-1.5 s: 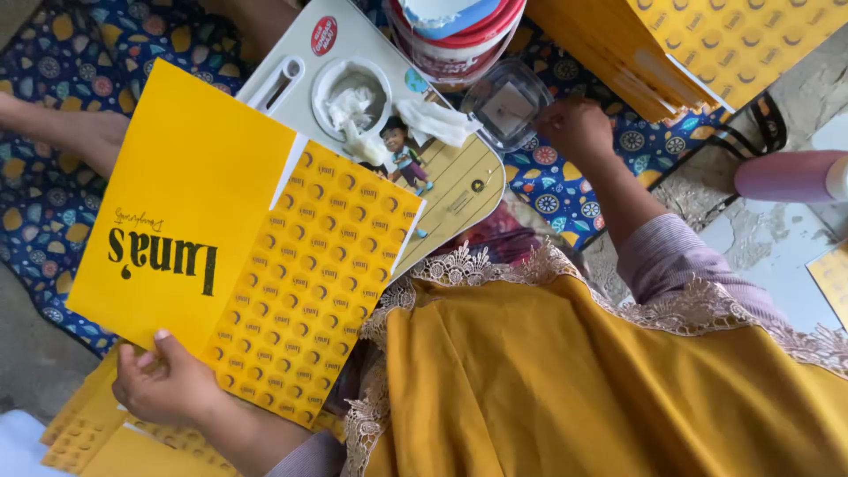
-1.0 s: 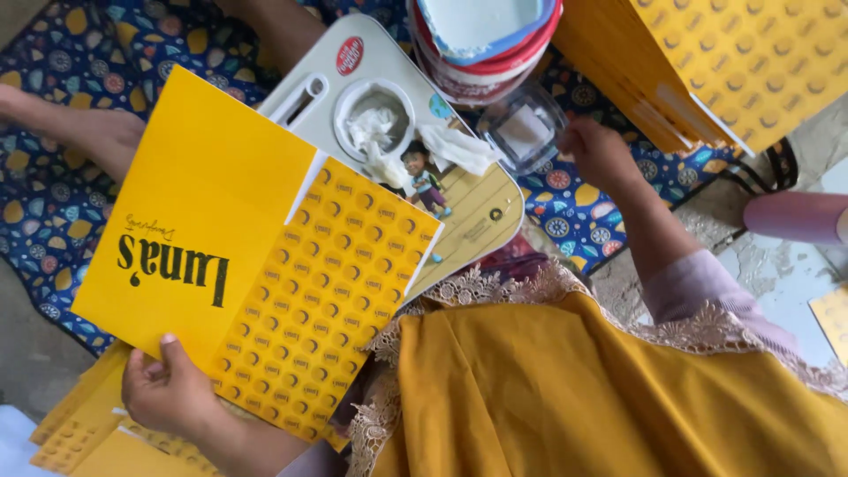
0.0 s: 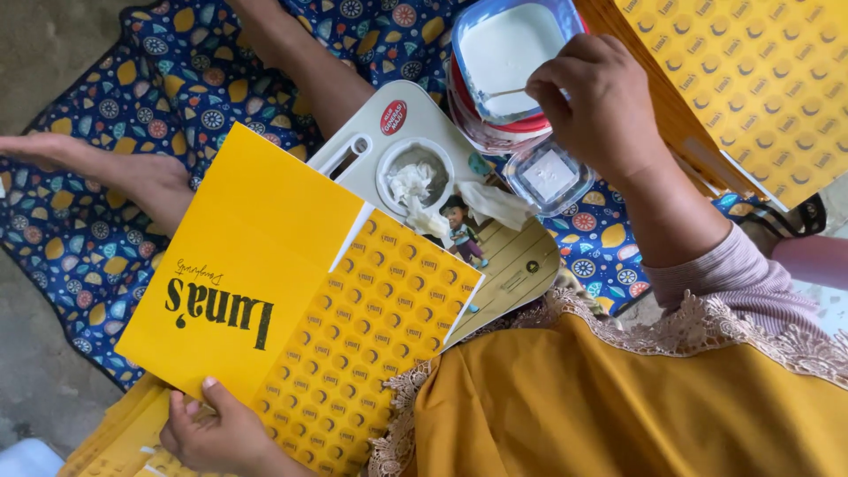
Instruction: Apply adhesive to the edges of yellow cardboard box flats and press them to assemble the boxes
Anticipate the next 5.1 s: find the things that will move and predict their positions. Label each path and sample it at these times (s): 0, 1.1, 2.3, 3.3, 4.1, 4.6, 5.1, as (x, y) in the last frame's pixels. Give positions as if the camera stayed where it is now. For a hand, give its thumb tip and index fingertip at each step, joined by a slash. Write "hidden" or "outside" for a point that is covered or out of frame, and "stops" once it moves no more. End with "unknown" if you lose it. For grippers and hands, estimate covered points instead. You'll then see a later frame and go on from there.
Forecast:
yellow Luna's cardboard box flat: (302, 305) (272, 292) (272, 352) (271, 340) (250, 389) (252, 370) (235, 324)
cotton-tipped glue stick: (506, 93) (373, 357) (367, 350) (325, 391) (230, 290) (159, 213) (411, 151)
left hand: (204, 380)/(174, 393) (182, 382)/(144, 383) (271, 432)/(259, 412) outside/(168, 466) outside outside (190, 462)/(152, 450)
right hand: (535, 81)/(533, 85) (382, 345)/(390, 345) (363, 339)/(371, 332) (338, 367)/(340, 367) (189, 187)/(221, 217) (176, 226)/(205, 233) (419, 191)/(417, 202)

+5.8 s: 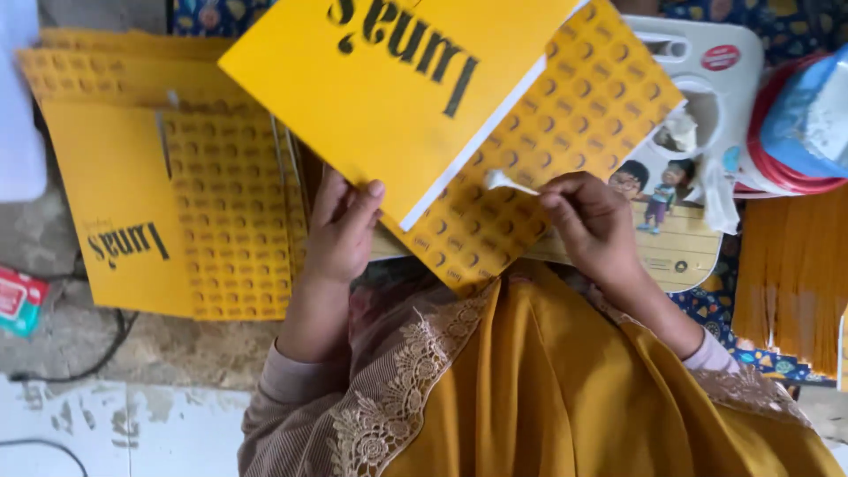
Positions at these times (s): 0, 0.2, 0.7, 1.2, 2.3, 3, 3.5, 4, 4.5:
yellow Luna's cardboard box flat: (457, 106) (459, 119) (446, 127) (444, 126) (477, 169) (479, 166) (475, 166) (473, 167) (461, 163)
cotton-tipped glue stick: (517, 187) (484, 209) (482, 221) (483, 224) (394, 318) (449, 321) (414, 332) (439, 316) (617, 217)
left hand: (389, 172)/(380, 139) (398, 214)/(391, 187) (400, 224)/(391, 204) (404, 227)/(394, 203) (418, 171)/(407, 142) (423, 172)/(398, 133) (427, 175)/(402, 140) (431, 178)/(406, 141) (426, 189)/(410, 163)
right hand: (545, 196)/(547, 199) (513, 215)/(516, 216) (515, 223)/(516, 223) (520, 229)/(517, 231) (418, 322)/(411, 320) (451, 312)/(438, 305) (431, 314)/(428, 310) (434, 317)/(425, 317) (594, 239)/(586, 242)

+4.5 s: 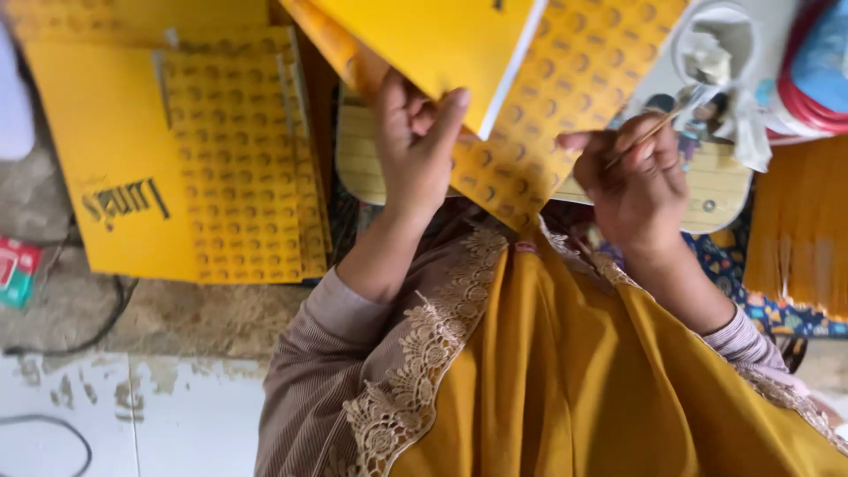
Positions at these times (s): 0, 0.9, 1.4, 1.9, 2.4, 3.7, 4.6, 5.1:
yellow Luna's cardboard box flat: (497, 66) (476, 63) (474, 77) (463, 84) (459, 89) (466, 86) (468, 80) (470, 80)
cotton-tipped glue stick: (662, 123) (561, 218) (582, 144) (561, 128) (577, 131) (541, 139) (525, 181) (498, 193)
left hand: (459, 98)/(440, 71) (475, 108)/(433, 88) (470, 136)/(436, 122) (465, 133)/(425, 91) (458, 131)/(431, 110) (466, 139)/(430, 114) (475, 129)/(435, 104) (475, 130)/(433, 106)
right hand: (637, 148)/(625, 157) (560, 200)/(549, 202) (566, 153)/(543, 156) (553, 145)/(543, 148) (594, 141)/(592, 144) (576, 133)/(577, 141) (565, 183)/(564, 174) (535, 189)/(536, 187)

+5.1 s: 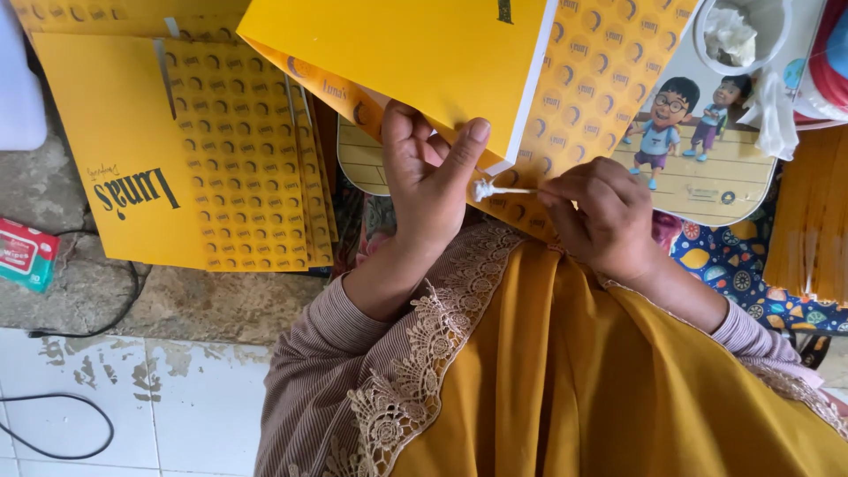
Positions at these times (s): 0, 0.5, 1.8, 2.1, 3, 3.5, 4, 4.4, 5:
yellow Luna's cardboard box flat: (477, 73) (472, 73) (470, 83) (468, 80) (471, 53) (470, 59) (466, 56) (469, 56) (475, 48)
cotton-tipped glue stick: (506, 191) (505, 186) (539, 131) (511, 163) (531, 81) (542, 60) (534, 68) (534, 73) outside
left hand: (482, 126)/(439, 100) (483, 128)/(441, 106) (450, 157)/(419, 124) (440, 160)/(405, 119) (417, 171)/(365, 115) (408, 179)/(361, 124) (405, 177)/(359, 122) (406, 179)/(358, 125) (405, 177)/(364, 122)
right hand: (545, 187)/(546, 184) (543, 186)/(543, 185) (577, 140)/(579, 139) (550, 161)/(548, 160) (586, 78)/(581, 87) (589, 61)/(587, 60) (579, 67)/(581, 68) (576, 72)/(577, 71) outside/(623, 1)

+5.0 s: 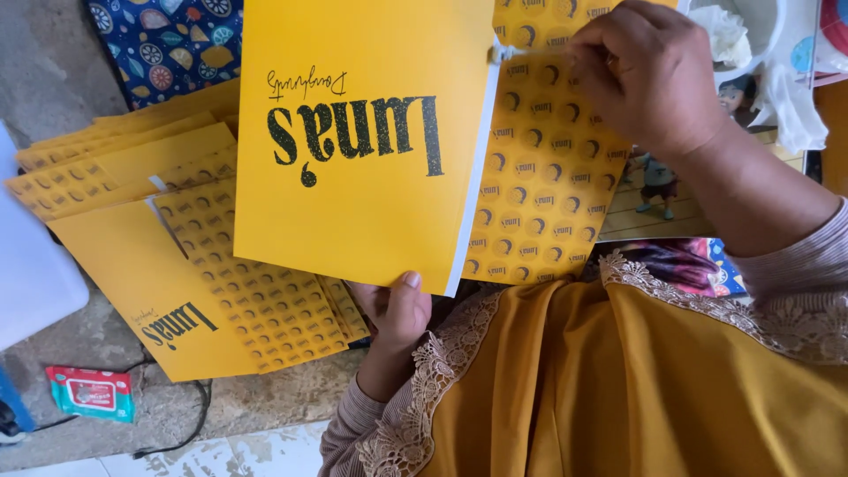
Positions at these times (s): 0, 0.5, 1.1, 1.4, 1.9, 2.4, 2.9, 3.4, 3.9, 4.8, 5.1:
cotton-tipped glue stick: (527, 52) (516, 88) (527, 48) (506, 152) (532, 49) (519, 75) (531, 30) (497, 154) (475, 266) (525, 40) (498, 147)
left hand: (412, 278)/(357, 246) (410, 279)/(356, 246) (406, 278)/(362, 243) (405, 275)/(351, 233) (404, 276)/(358, 242) (404, 275)/(354, 243) (401, 277)/(353, 242) (403, 270)/(350, 236) (401, 271)/(348, 231) (401, 272)/(350, 244) (401, 273)/(342, 242)
right hand: (580, 44)/(587, 49) (582, 86)/(571, 93) (588, 46)/(587, 51) (559, 146)/(557, 150) (583, 49)/(588, 50) (581, 75)/(574, 83) (578, 35)/(583, 35) (548, 147)/(539, 150) (513, 255)/(516, 251) (580, 41)/(576, 45) (554, 139)/(552, 152)

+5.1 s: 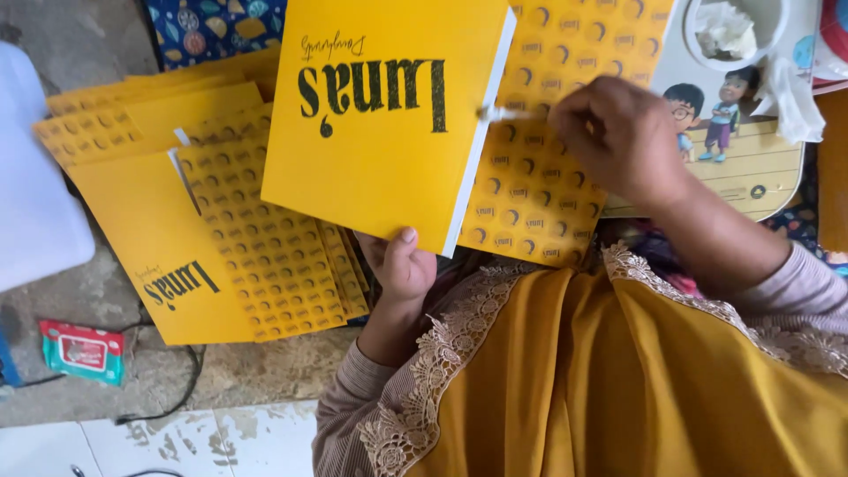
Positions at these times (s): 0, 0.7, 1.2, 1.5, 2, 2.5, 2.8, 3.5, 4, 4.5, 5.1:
yellow Luna's cardboard box flat: (457, 113) (458, 130) (453, 132) (453, 133) stops
cotton-tipped glue stick: (514, 114) (475, 275) (512, 175) (500, 224) (518, 160) (501, 264) (520, 154) (523, 211) (519, 234) (520, 237) (526, 233)
left hand: (410, 232)/(358, 195) (410, 222)/(358, 189) (423, 222)/(376, 189) (427, 222)/(379, 190) (431, 226)/(376, 188) (430, 224)/(386, 193) (445, 228)/(410, 208) (442, 220)/(393, 186) (443, 208)/(396, 185) (443, 209)/(401, 186) (443, 217)/(402, 190)
right hand: (567, 109)/(564, 121) (504, 260)/(527, 268) (556, 171)/(557, 171) (540, 214)/(540, 219) (561, 159)/(563, 156) (545, 257)/(573, 263) (566, 154)/(568, 158) (563, 205)/(565, 200) (563, 232)/(562, 228) (559, 237)/(559, 231) (564, 229)/(565, 222)

